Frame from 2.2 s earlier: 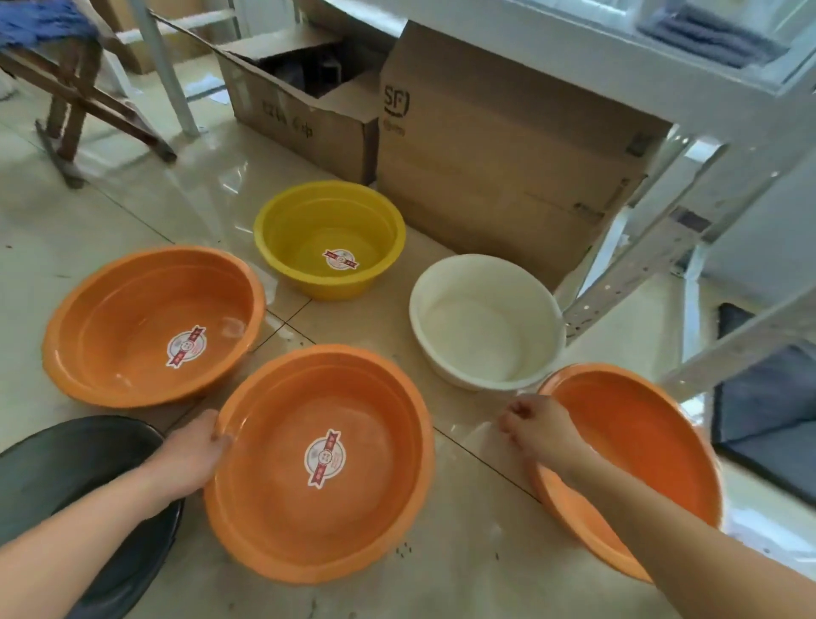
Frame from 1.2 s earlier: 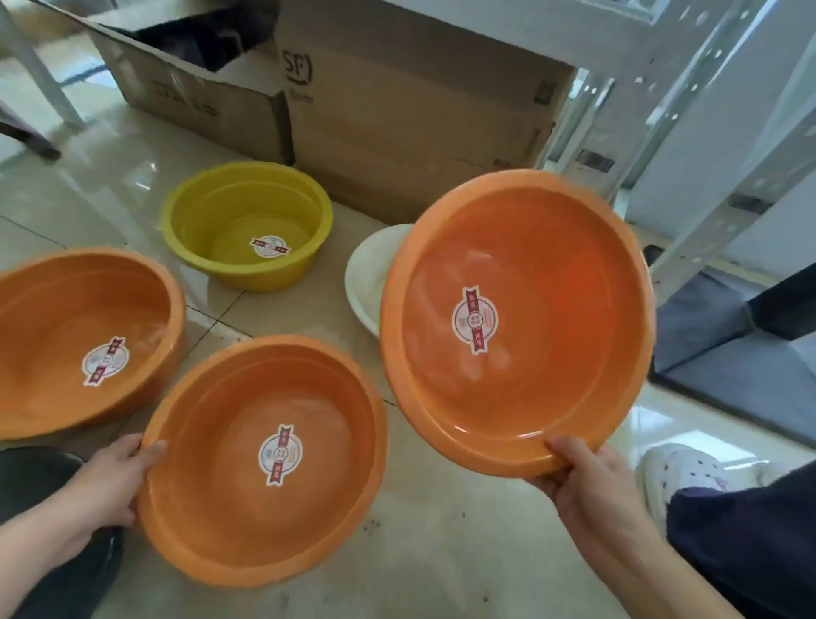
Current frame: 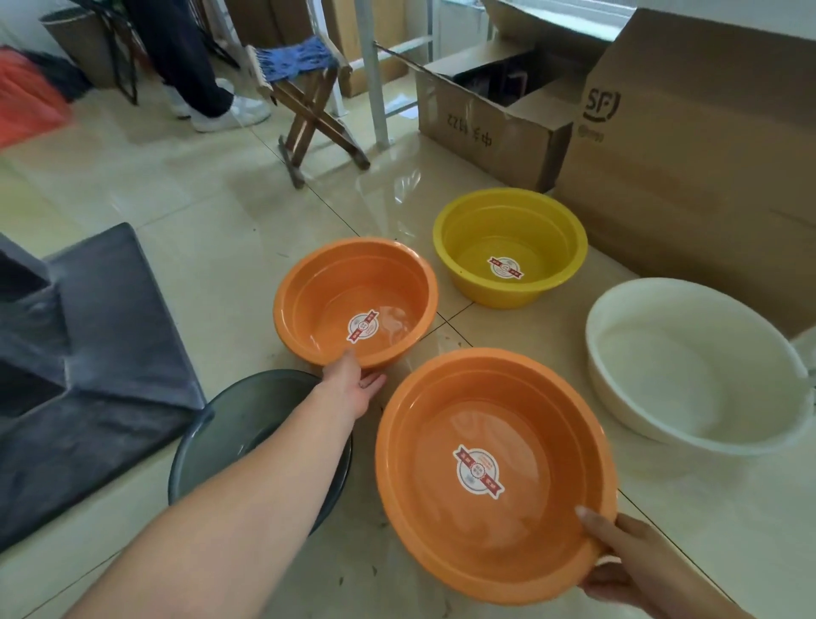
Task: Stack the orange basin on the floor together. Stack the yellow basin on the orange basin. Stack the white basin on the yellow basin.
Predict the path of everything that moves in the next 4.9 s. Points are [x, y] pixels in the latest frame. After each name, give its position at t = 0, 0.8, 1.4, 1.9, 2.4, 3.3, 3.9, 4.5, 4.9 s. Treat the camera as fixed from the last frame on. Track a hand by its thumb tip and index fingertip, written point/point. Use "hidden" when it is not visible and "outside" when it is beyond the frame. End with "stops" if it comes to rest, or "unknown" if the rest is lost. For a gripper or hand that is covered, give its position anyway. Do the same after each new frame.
orange plastic basin: [357, 304] [485, 444] [488, 468] [490, 450] [490, 450] hidden hidden hidden hidden
yellow plastic basin: [510, 245] [510, 245] [510, 245] [510, 245] [526, 213] [497, 470] [487, 472] [496, 481] hidden
white plastic basin: [699, 366] [699, 366] [699, 366] [699, 366] [699, 366] [699, 366] [699, 366] [590, 269] [492, 468]
left hand: [357, 348]/[352, 352] [369, 418]/[383, 427] [401, 445]/[377, 461] [378, 429]/[363, 468] [361, 431]/[347, 471] [379, 445]/[406, 454] [392, 471]/[392, 452] [384, 447]/[405, 456] [345, 426]/[397, 438]
right hand: [566, 524]/[579, 551] [630, 457]/[589, 484] [597, 488]/[594, 476] [529, 277]/[532, 299] [543, 270]/[547, 263] [605, 486]/[612, 432] [714, 435]/[711, 440] [685, 378]/[677, 374] [629, 446]/[600, 429]

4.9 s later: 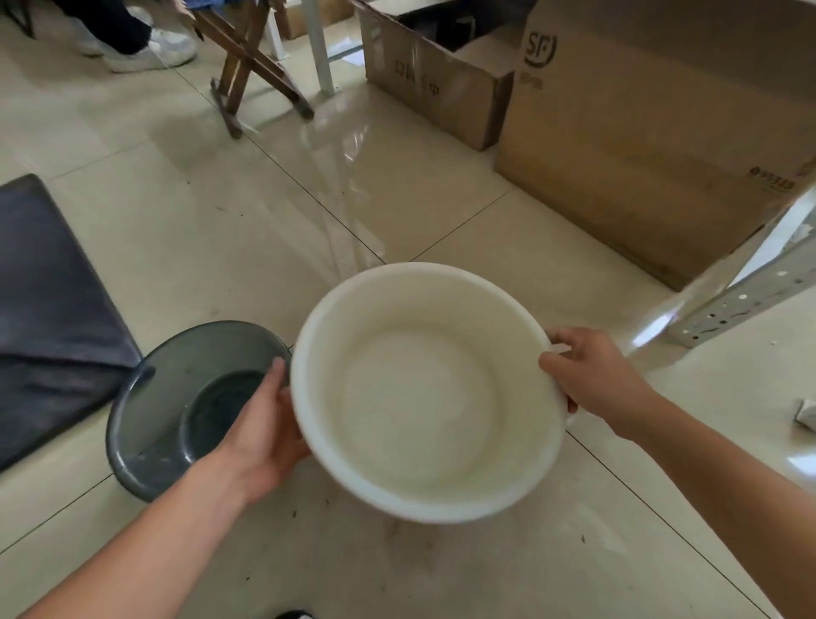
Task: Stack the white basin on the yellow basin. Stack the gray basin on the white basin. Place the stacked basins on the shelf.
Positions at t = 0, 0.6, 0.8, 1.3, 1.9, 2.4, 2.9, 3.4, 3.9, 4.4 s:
yellow plastic basin: hidden hidden hidden hidden hidden hidden [439, 498] [517, 273] outside outside
white plastic basin: [427, 391] [452, 393] [452, 393] [452, 393] [452, 393] [452, 393] [437, 490] [504, 278] outside outside
translucent gray basin: [198, 408] [198, 408] [198, 408] [208, 251] [443, 390] [437, 398] [435, 389] [514, 154] outside outside
left hand: [287, 364]/[340, 374] [273, 443]/[300, 467] [213, 470]/[234, 490] [154, 362]/[147, 327] [349, 384]/[363, 359] [363, 368]/[345, 338] [374, 423]/[362, 406] [400, 132]/[415, 139] outside outside
right hand: [549, 364]/[525, 352] [542, 373]/[554, 367] [541, 362]/[537, 352] [522, 347]/[523, 349] [572, 339]/[542, 369] [551, 358]/[525, 382] [520, 425]/[516, 417] [707, 170]/[640, 195] outside outside

